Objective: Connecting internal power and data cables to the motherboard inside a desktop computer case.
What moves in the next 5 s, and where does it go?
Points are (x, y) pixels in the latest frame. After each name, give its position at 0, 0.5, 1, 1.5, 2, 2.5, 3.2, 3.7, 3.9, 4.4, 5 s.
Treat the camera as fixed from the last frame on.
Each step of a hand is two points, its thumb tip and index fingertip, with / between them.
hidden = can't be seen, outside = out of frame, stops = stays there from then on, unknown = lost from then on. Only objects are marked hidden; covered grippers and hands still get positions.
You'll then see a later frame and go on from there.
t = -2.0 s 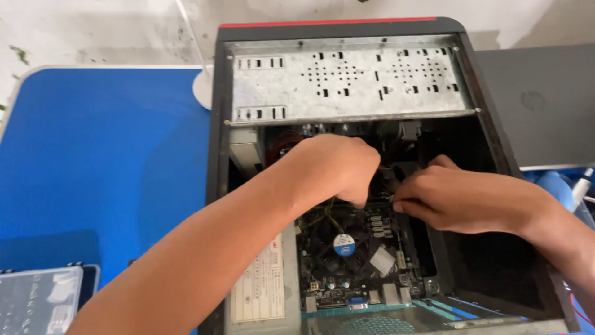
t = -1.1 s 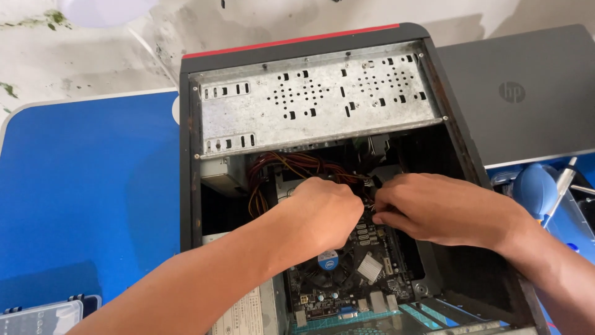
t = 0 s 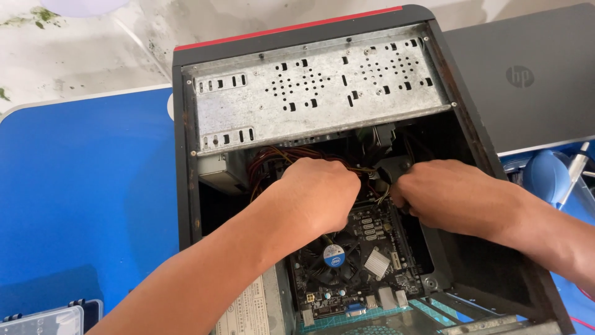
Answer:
thin cable with black header plug: (387, 195) (392, 193) (390, 195) (387, 195) (380, 201) hidden hidden (364, 227) (377, 232) (383, 232) (384, 233)
left hand: (321, 206)/(326, 216) (318, 208)/(322, 217) (317, 208)/(323, 217) (318, 207)/(322, 217) (333, 205)/(328, 213) (338, 211)/(327, 208) (342, 214)/(328, 208) (361, 250)/(347, 219) (390, 264)/(360, 234) (408, 263)/(380, 245) (407, 263)/(368, 241)
right hand: (429, 204)/(431, 212) (446, 206)/(443, 211) (434, 214)/(430, 220) (409, 221)/(423, 226) (393, 224)/(405, 227) (385, 224)/(393, 222) (385, 226)/(395, 226) (371, 229)/(373, 249) (373, 223)/(369, 247) (380, 220)/(374, 248) (379, 220)/(375, 250)

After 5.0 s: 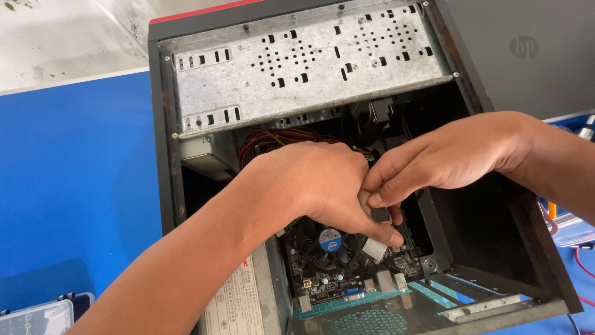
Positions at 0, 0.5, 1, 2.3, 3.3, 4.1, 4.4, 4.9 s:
bundle of red, orange and yellow power wires: (282, 136) (281, 136) (258, 136) (268, 136) stops
thin cable with black header plug: (380, 214) (380, 214) (373, 213) (371, 206) hidden hidden hidden hidden
left hand: (405, 245)/(363, 224) (404, 245)/(366, 223) (351, 207)/(318, 184) (348, 218)/(335, 186) (339, 204)/(327, 191) stops
right hand: (374, 201)/(371, 232) (375, 200)/(365, 228) (378, 203)/(396, 215) (383, 210)/(392, 217) (389, 205)/(395, 205) (384, 206)/(389, 205) (387, 206)/(392, 204) (383, 206)/(387, 206)

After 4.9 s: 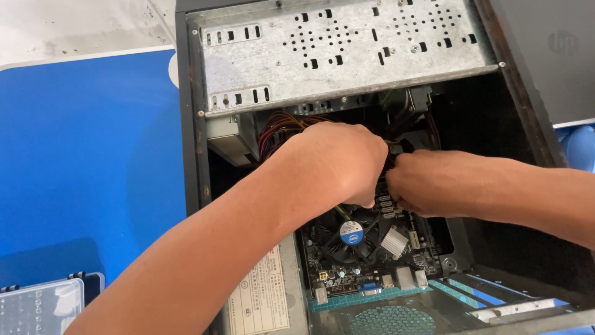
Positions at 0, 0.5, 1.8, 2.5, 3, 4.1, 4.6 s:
bundle of red, orange and yellow power wires: (294, 121) (294, 121) (290, 122) (288, 123) (299, 121) (320, 124) (320, 124)
thin cable with black header plug: hidden hidden (390, 203) (391, 201) (397, 187) hidden hidden
left hand: (367, 199)/(353, 185) (367, 199)/(352, 185) (365, 199)/(357, 181) (361, 200)/(355, 181) (351, 192)/(348, 184) (367, 249)/(381, 223) (369, 253)/(390, 215)
right hand: (405, 201)/(408, 201) (405, 202)/(407, 202) (393, 209)/(381, 214) (393, 208)/(382, 209) (411, 192)/(397, 196) (442, 212)/(436, 220) (443, 216)/(436, 218)

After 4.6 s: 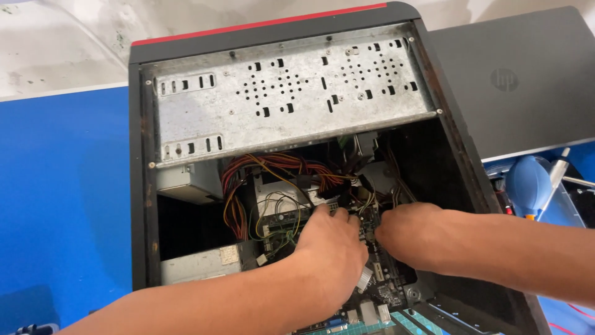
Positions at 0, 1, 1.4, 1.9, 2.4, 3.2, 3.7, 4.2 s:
left hand: (330, 293)/(353, 251) (365, 249)/(358, 258) (382, 225)/(374, 244) (382, 235)/(385, 244) (365, 243)/(376, 250) (424, 250)/(409, 254) (352, 226)/(348, 227) (338, 228)/(338, 226)
right hand: (405, 247)/(400, 249) (408, 224)/(404, 224) (397, 220)/(393, 214) (384, 233)/(388, 222) (394, 217)/(369, 212) (377, 211)/(365, 205) (372, 214)/(364, 203) (366, 214)/(361, 204)

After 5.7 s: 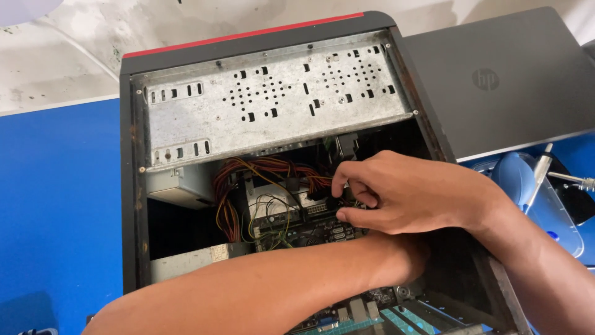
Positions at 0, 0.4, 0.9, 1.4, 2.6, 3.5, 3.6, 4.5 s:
bundle of red, orange and yellow power wires: (271, 167) (271, 167) (271, 167) (271, 167) (271, 167) (271, 167) (271, 167) (235, 165)
left hand: (392, 278)/(409, 266) (379, 283)/(404, 271) (394, 271)/(390, 269) (383, 282)/(397, 275) (385, 284)/(388, 283) (330, 238)/(337, 252) (325, 228)/(332, 237) (306, 192)/(300, 200)
right hand: (339, 215)/(339, 202) (340, 209)/(342, 205) (338, 211)/(342, 209) (335, 211)/(340, 207) (334, 211)/(342, 208) (350, 181)/(348, 191) (361, 176)/(354, 184) (359, 196)/(384, 194)

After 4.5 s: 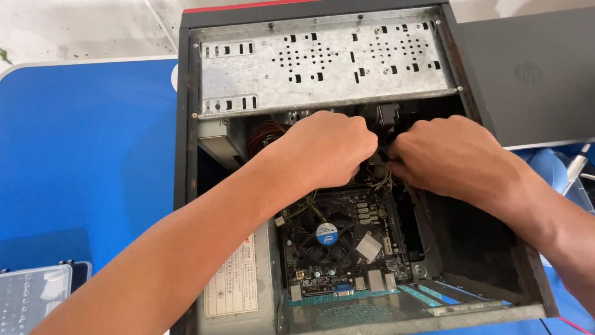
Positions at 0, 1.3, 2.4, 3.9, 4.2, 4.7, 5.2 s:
thin multicoloured cable with black plug: (384, 177) (388, 181) (380, 205) (369, 185) (369, 187) (361, 195) (363, 192)
left hand: (343, 155)/(337, 161) (349, 171)/(340, 177) (379, 217)/(338, 188) (340, 179)/(326, 176) (337, 176)/(326, 176) stops
right hand: (393, 165)/(418, 165) (423, 194)/(423, 194) (390, 207)/(377, 213) (389, 215)/(393, 217) (389, 212)/(393, 216) (383, 212)/(391, 218) (387, 215)/(393, 217)

